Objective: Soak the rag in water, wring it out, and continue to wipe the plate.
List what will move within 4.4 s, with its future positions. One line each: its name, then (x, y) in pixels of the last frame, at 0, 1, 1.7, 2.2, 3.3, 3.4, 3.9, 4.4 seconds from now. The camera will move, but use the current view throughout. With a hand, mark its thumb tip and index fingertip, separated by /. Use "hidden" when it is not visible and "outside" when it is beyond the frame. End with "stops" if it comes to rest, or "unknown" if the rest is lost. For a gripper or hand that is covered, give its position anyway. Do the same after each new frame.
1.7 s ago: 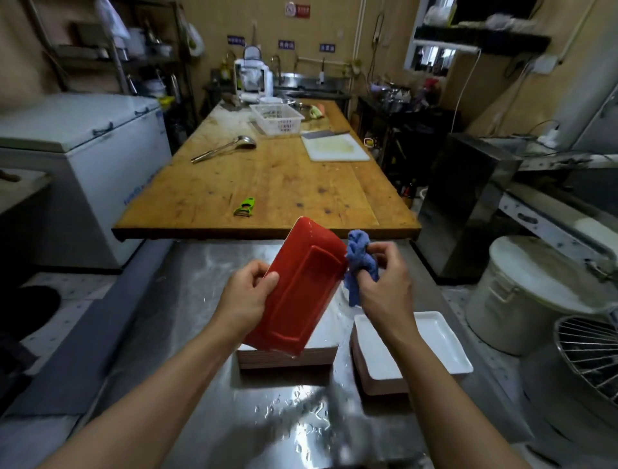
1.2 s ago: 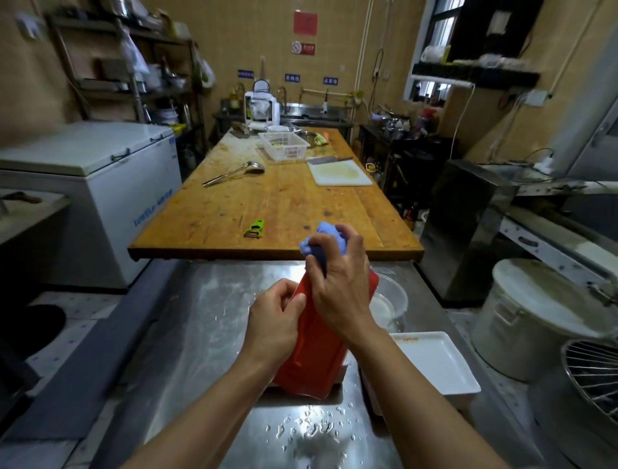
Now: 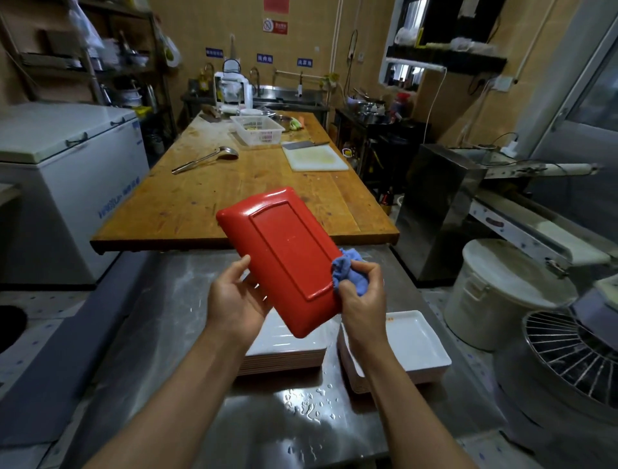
blue rag: (349, 272) (329, 272) (297, 256) (371, 290) (424, 380) (419, 379) (407, 385) (372, 347)
red and white rectangular plate: (283, 259) (288, 267) (276, 274) (306, 289) (408, 340) (405, 340) (396, 341) (393, 338)
left hand: (252, 254)/(263, 250) (239, 256)/(262, 260) (250, 275)/(269, 273) (283, 303)/(285, 296) (323, 341)/(332, 319) (317, 342)/(326, 323) (293, 346)/(304, 329) (266, 346)/(271, 328)
right hand: (337, 279)/(344, 266) (329, 296)/(323, 275) (297, 263)/(291, 240) (371, 286)/(367, 284) (427, 363)/(423, 366) (422, 365)/(420, 368) (405, 357)/(408, 375) (371, 330)/(373, 348)

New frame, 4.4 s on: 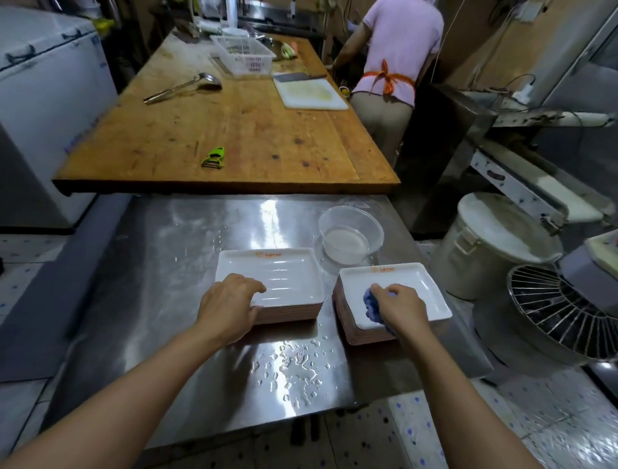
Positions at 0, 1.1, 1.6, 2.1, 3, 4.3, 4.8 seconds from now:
blue rag: (374, 305) (296, 254) (235, 262) (245, 292) (240, 289) (350, 273) (358, 242)
red and white rectangular plate: (269, 278) (269, 278) (269, 278) (269, 278) (269, 278) (273, 275) (294, 245)
left hand: (260, 301)/(266, 282) (216, 296)/(220, 276) (221, 297)/(220, 279) (214, 298)/(219, 278) (215, 302)/(228, 277) (269, 306)/(272, 304) (266, 238)/(269, 248)
right hand: (374, 287)/(375, 306) (291, 263)/(295, 258) (235, 271)/(227, 264) (249, 303)/(241, 299) (237, 317)/(223, 298) (363, 287)/(351, 263) (363, 249)/(358, 223)

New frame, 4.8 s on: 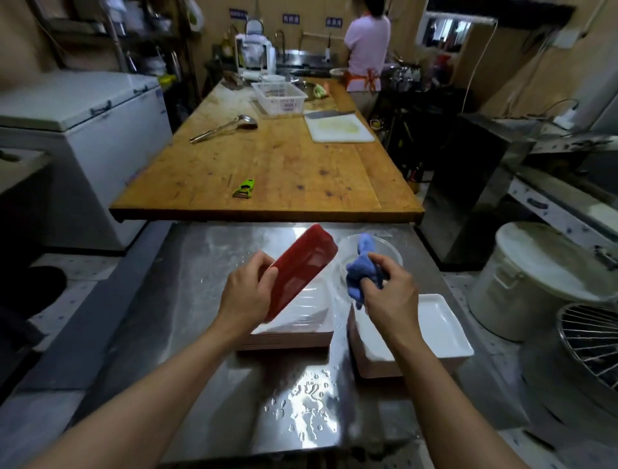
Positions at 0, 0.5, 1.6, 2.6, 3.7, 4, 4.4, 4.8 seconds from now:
blue rag: (362, 270) (271, 212) (306, 267) (341, 259) (332, 261) (381, 268) (428, 316) (483, 378)
red and white rectangular plate: (298, 271) (292, 303) (268, 240) (281, 250) (299, 277) (317, 281) (354, 287) (418, 317)
left hand: (273, 263)/(276, 273) (258, 254)/(268, 257) (229, 230)/(230, 234) (217, 229)/(248, 234) (265, 269)/(287, 277) (278, 288)/(297, 286) (332, 318)/(349, 319) (374, 328)/(390, 325)
right hand: (367, 277)/(362, 251) (264, 215)/(263, 194) (308, 249)/(323, 219) (337, 257)/(337, 225) (335, 248)/(335, 235) (393, 253)/(383, 262) (441, 267)/(417, 291) (449, 328)/(440, 335)

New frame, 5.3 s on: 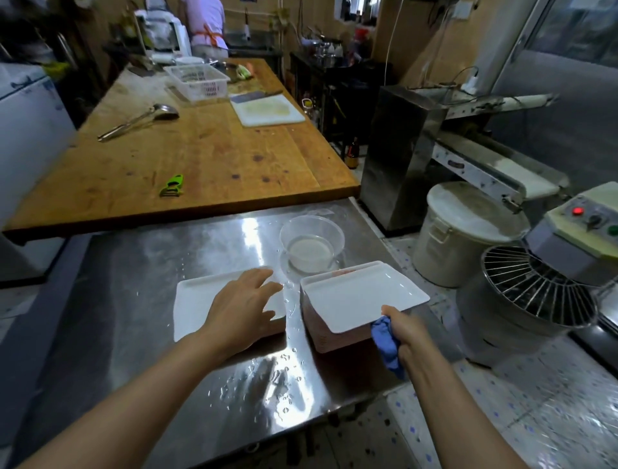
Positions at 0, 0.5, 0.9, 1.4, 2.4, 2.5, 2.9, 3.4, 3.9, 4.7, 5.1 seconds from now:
blue rag: (386, 342) (372, 343) (342, 324) (260, 297) (187, 292) (184, 293) (192, 319) (249, 311) (250, 275) (215, 307) (262, 302)
left hand: (274, 307)/(281, 278) (253, 319)/(263, 296) (235, 323)/(241, 298) (180, 325)/(175, 297) (188, 323)/(184, 303) (186, 324)/(184, 306) (170, 331)/(185, 300) (182, 329)/(188, 309) (178, 330)/(185, 305) (180, 328)/(184, 311) (175, 331)/(182, 314)
right hand: (378, 313)/(375, 319) (365, 305)/(367, 322) (342, 289)/(328, 305) (270, 288)/(272, 274) (192, 303)/(185, 288) (188, 301)/(181, 291) (206, 317)/(183, 318) (264, 319)/(248, 323) (239, 302)/(238, 279) (218, 333)/(198, 318) (264, 313)/(254, 311)

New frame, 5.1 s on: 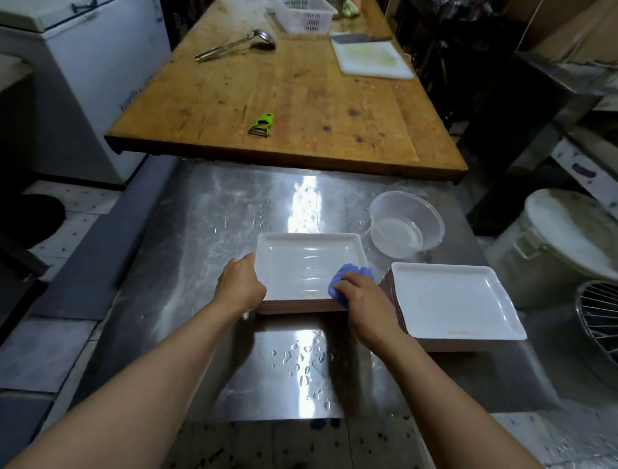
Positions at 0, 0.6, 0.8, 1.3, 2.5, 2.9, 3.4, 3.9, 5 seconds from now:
blue rag: (346, 279) (283, 280) (296, 283) (378, 275) (410, 195) (346, 102) (401, 142) (396, 221) (464, 202)
red and white rectangular plate: (311, 266) (311, 266) (311, 266) (315, 267) (342, 239) (357, 266) (347, 245) (333, 189) (362, 195)
left hand: (250, 282)/(258, 266) (248, 285)/(260, 258) (247, 284)/(259, 259) (316, 288)/(315, 274) (293, 215)/(307, 222) (312, 206)/(331, 204) (291, 204)/(307, 199) (277, 168)/(284, 164) (273, 159)/(298, 156)
right hand: (347, 293)/(334, 286) (288, 303)/(268, 296) (300, 301)/(283, 289) (392, 292)/(382, 291) (410, 198)/(414, 157) (324, 123)/(313, 92) (407, 139)/(402, 106) (392, 220)/(409, 169) (465, 227)/(441, 178)

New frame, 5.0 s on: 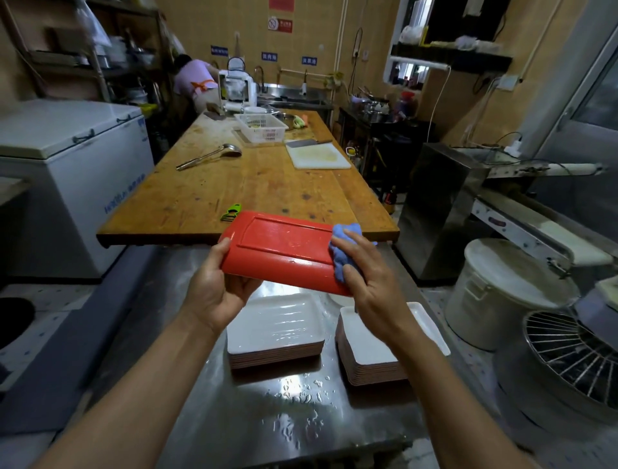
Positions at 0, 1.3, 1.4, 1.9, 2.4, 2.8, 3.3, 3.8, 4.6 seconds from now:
blue rag: (343, 249) (342, 259) (343, 261) (340, 294) (403, 320) (448, 364) (418, 386) (400, 379) (307, 320)
red and white rectangular plate: (288, 251) (294, 278) (289, 275) (267, 260) (336, 283) (382, 327) (401, 337) (395, 330) (385, 324)
left hand: (233, 236)/(249, 233) (257, 278)/(270, 270) (249, 274)/(260, 265) (224, 265)/(232, 255) (311, 314)/(327, 304) (341, 353)/(364, 340) (316, 332)/(324, 300) (281, 340)/(293, 321) (237, 340)/(236, 311)
right hand: (345, 263)/(330, 237) (343, 260)/(348, 244) (347, 266)/(346, 258) (338, 298)/(338, 279) (399, 270)/(401, 309) (413, 337)/(414, 343) (418, 366)/(420, 374) (405, 355)/(402, 367) (304, 320)/(302, 311)

